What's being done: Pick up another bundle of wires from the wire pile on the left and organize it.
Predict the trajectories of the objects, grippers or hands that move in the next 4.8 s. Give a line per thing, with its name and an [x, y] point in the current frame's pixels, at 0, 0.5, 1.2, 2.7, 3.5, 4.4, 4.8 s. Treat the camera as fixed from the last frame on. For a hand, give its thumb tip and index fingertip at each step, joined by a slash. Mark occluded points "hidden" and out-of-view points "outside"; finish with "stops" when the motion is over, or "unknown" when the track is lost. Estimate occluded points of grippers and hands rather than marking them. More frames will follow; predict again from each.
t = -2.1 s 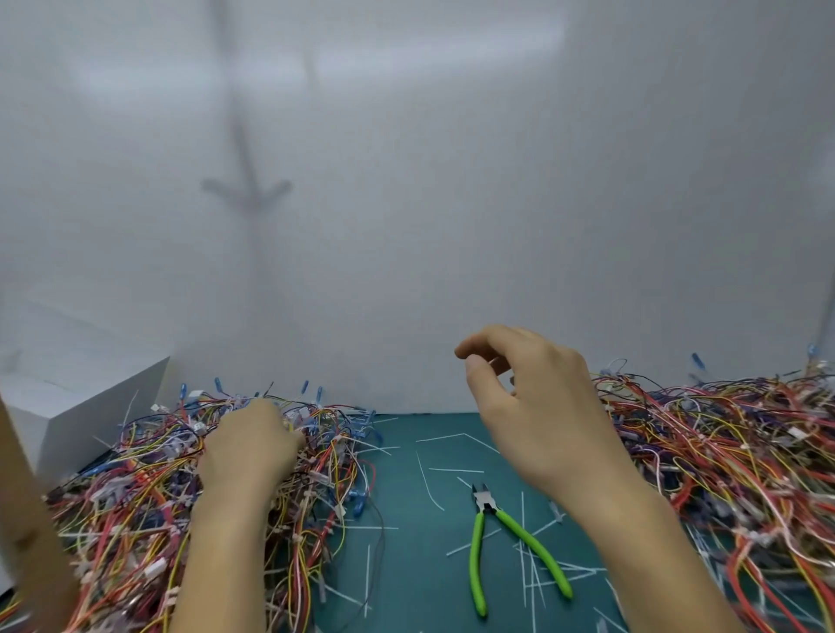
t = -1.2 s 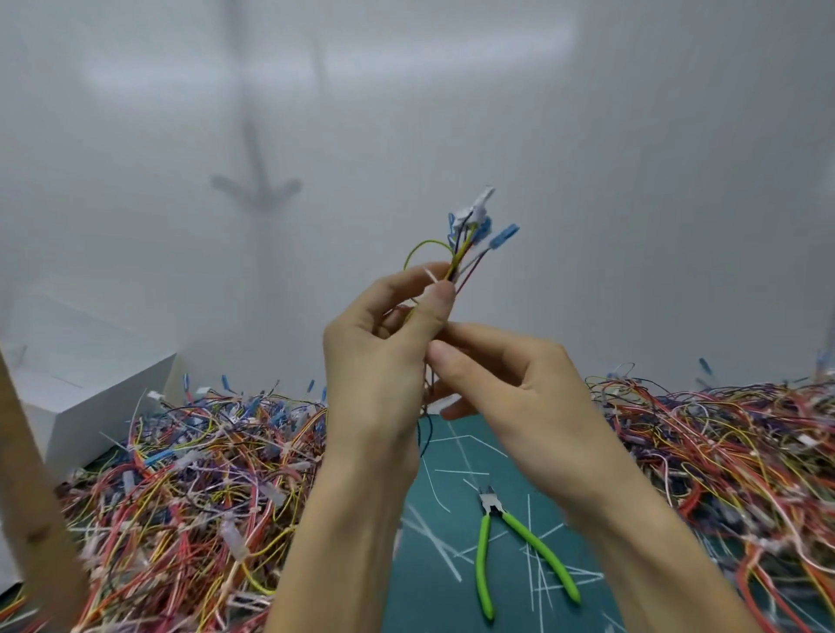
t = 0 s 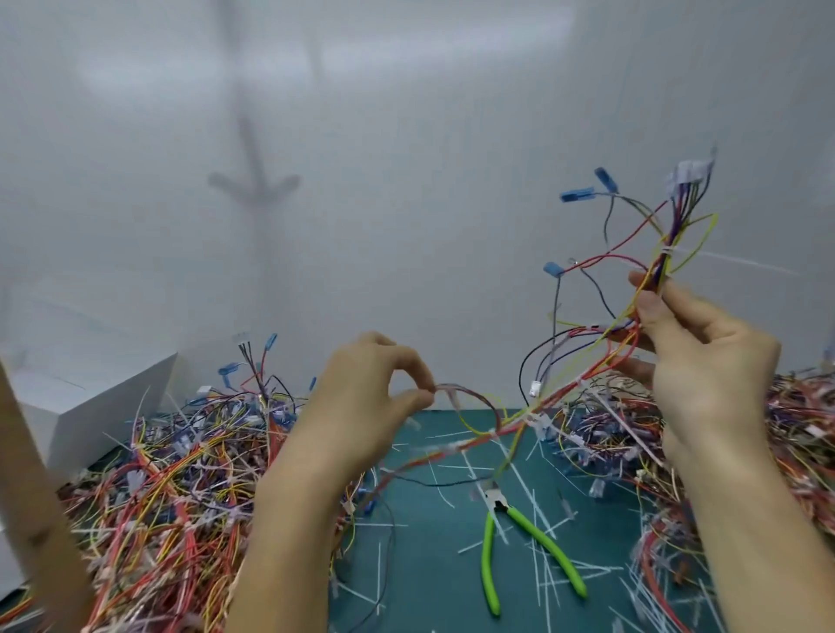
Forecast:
multicolored wire bundle with blue and white connectors: [587, 376] [608, 388] [583, 419] [554, 421] [580, 421] [542, 412] [511, 415]
left hand: [430, 384]/[436, 388] [388, 411]/[397, 424] [441, 369]/[441, 378] [451, 387]/[448, 398] [295, 422]/[258, 412] [509, 429]/[497, 421] [492, 467]/[490, 475]
right hand: [649, 291]/[650, 271] [645, 284]/[652, 256] [618, 299]/[594, 306] [499, 368]/[536, 361] [577, 301]/[588, 316] [529, 307]/[524, 295] [512, 326]/[503, 305]

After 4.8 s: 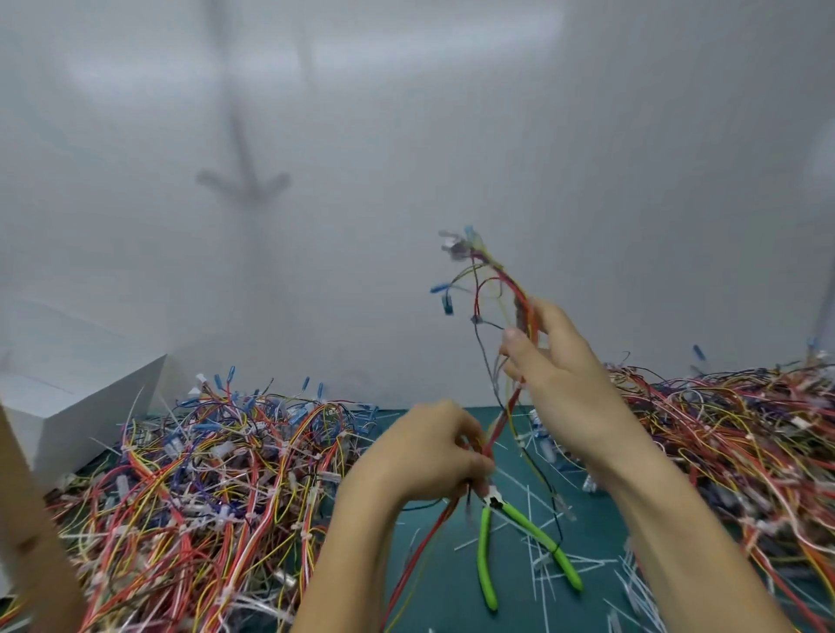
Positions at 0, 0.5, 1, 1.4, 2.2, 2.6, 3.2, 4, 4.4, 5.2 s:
multicolored wire bundle with blue and white connectors: [506, 411] [425, 379] [436, 382] [468, 374] [487, 376] [509, 379] [504, 386] [539, 368] [538, 363] [529, 360]
left hand: [487, 463]/[486, 471] [439, 361]/[448, 356] [396, 311]/[428, 324] [476, 372]/[502, 374] [419, 287]/[456, 313] [455, 305]/[457, 320] [478, 330]/[491, 296] [501, 419]/[489, 435] [428, 358]/[420, 360] [411, 314]/[408, 313]
right hand: [506, 322]/[497, 302] [422, 428]/[444, 457] [446, 440]/[467, 443] [519, 299]/[480, 338] [446, 376]/[438, 371] [515, 390]/[469, 349] [478, 318]/[480, 308] [594, 268]/[588, 262] [577, 276]/[575, 267] [552, 285]/[549, 277]

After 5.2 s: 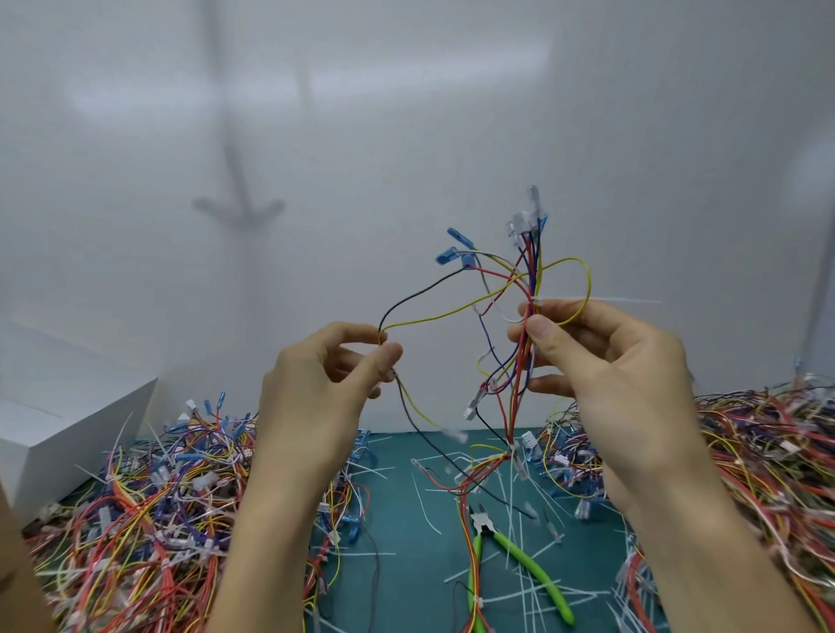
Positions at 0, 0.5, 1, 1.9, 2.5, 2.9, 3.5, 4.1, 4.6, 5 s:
multicolored wire bundle with blue and white connectors: [511, 392] [486, 406] [476, 409] [506, 394] [507, 399] [484, 381] [513, 356] [507, 357] [493, 364] [506, 379]
left hand: [397, 345]/[394, 344] [478, 372]/[468, 333] [461, 337]/[467, 327] [495, 411]/[491, 376] [504, 390]/[491, 375] [448, 381]/[464, 352] [430, 351]/[424, 318] [447, 344]/[463, 349] [453, 355]/[448, 333] [464, 404]/[471, 362]
right hand: [533, 318]/[529, 310] [484, 344]/[480, 327] [467, 359]/[465, 353] [536, 324]/[523, 318] [527, 325]/[507, 326] [485, 365]/[474, 359] [508, 341]/[498, 337] [504, 345]/[498, 339] [503, 362]/[492, 356] [533, 337]/[524, 327]

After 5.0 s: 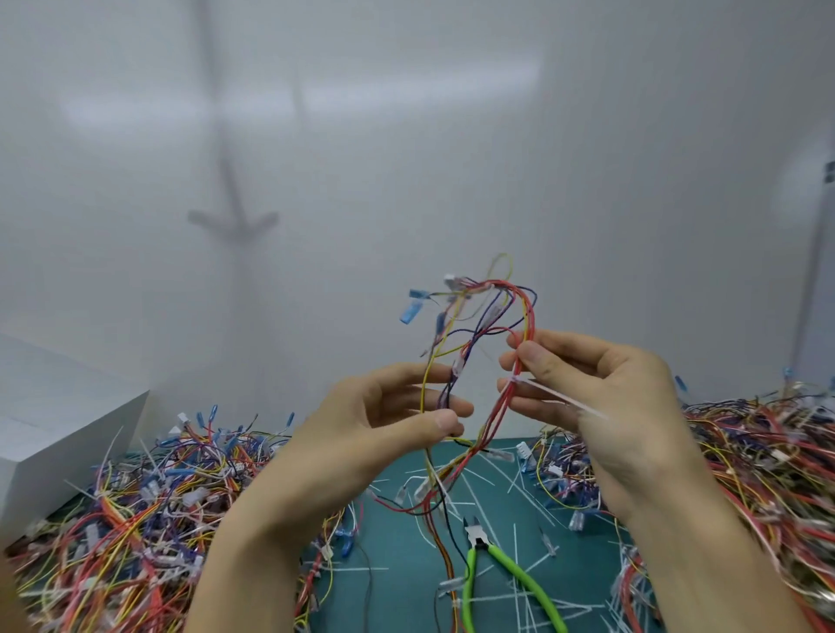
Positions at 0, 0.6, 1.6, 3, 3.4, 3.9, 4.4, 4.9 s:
multicolored wire bundle with blue and white connectors: [496, 392] [499, 398] [504, 405] [442, 416] [438, 407] [457, 395] [474, 394] [474, 393]
left hand: [454, 418]/[462, 375] [422, 381]/[448, 361] [396, 401]/[413, 392] [409, 368]/[403, 354] [394, 356]/[390, 342] [403, 368]/[405, 347] [339, 375]/[347, 406] [398, 378]/[407, 403]
right hand: [523, 350]/[514, 340] [523, 347]/[508, 342] [527, 343]/[515, 334] [480, 373]/[465, 375] [448, 410]/[435, 405] [467, 385]/[460, 386] [509, 351]/[500, 343] [508, 349]/[497, 342]

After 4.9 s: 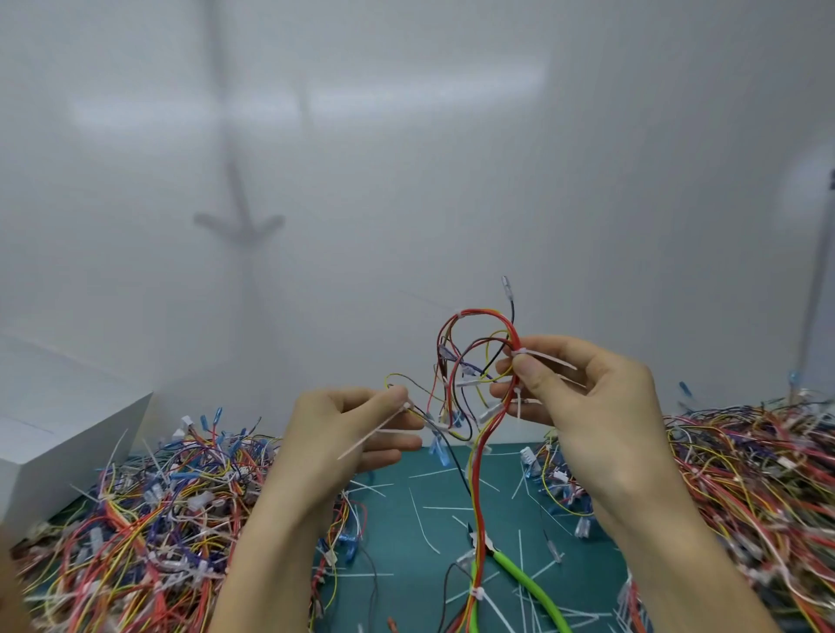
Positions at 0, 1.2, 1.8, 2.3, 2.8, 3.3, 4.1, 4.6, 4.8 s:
multicolored wire bundle with blue and white connectors: [483, 398] [485, 390] [486, 396] [501, 404] [510, 404] [499, 393] [514, 354] [505, 354] [486, 395]
left hand: [406, 383]/[414, 408] [362, 365]/[359, 354] [336, 366]/[346, 359] [415, 386]/[431, 410] [370, 382]/[415, 366] [486, 429]/[480, 449] [418, 408]/[441, 418] [415, 426]/[442, 415] [397, 438]/[436, 407]
right hand: [517, 355]/[507, 348] [531, 354]/[523, 346] [533, 358]/[520, 353] [537, 355]/[524, 346] [533, 353]/[528, 347] [538, 342]/[530, 335] [562, 328]/[547, 313] [554, 330]/[540, 317] [498, 365]/[492, 360]

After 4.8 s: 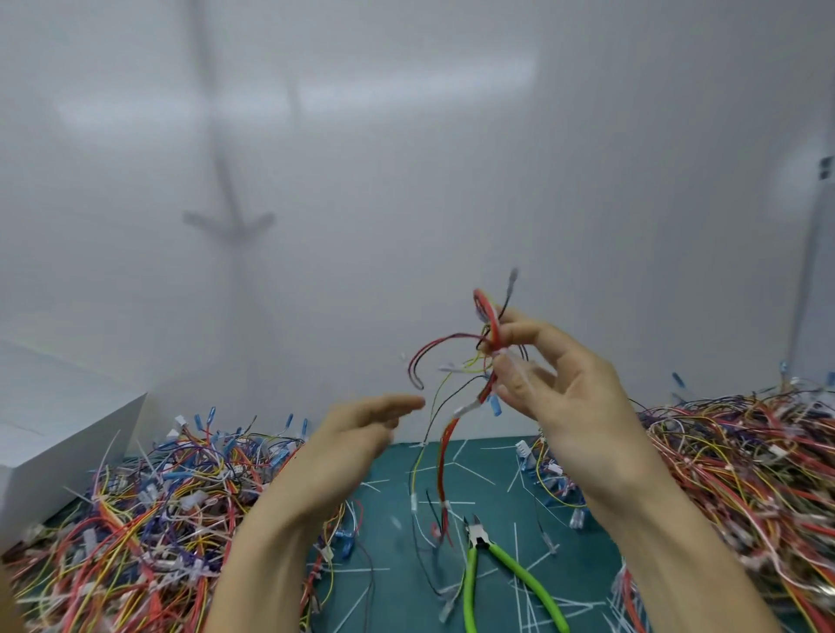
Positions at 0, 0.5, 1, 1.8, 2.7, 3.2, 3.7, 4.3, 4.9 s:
multicolored wire bundle with blue and white connectors: [476, 389] [401, 474] [405, 416] [522, 404] [531, 403] [533, 407] [533, 413] [537, 413] [530, 407]
left hand: [389, 434]/[429, 401] [367, 366]/[397, 376] [419, 389]/[435, 381] [507, 421]/[475, 412] [436, 404]/[444, 381] [431, 431]/[440, 402] [478, 574]/[480, 539] [474, 501]/[474, 546] [440, 520]/[432, 541]
right hand: [488, 359]/[481, 354] [410, 496]/[404, 494] [486, 373]/[462, 376] [524, 327]/[522, 314] [566, 312]/[556, 314] [568, 320]/[564, 317] [568, 322]/[564, 327] [581, 321]/[577, 324] [582, 318]/[583, 322]

